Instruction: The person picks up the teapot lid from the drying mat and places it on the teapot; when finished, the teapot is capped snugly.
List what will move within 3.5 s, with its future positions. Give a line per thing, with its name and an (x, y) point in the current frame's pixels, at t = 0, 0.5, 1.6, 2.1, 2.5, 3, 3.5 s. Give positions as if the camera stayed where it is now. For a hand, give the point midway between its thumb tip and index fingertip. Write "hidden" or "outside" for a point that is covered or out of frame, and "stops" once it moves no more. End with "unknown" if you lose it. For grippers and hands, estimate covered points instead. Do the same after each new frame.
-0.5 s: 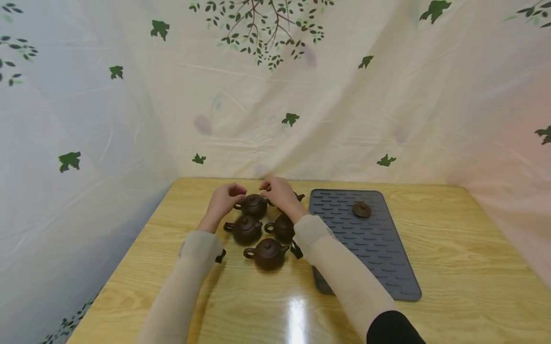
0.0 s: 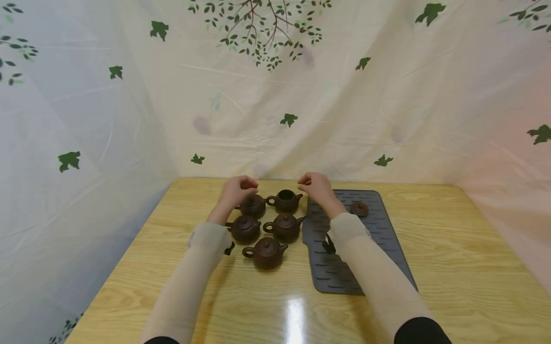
round brown clay teapot lid: (359, 209) hidden (358, 209) (357, 208) (349, 204) (330, 197) (309, 193)
left hand: (258, 188) (268, 189) (272, 194) stops
right hand: (299, 185) (339, 189) (355, 202) (358, 205) (351, 200) (333, 195) (314, 191)

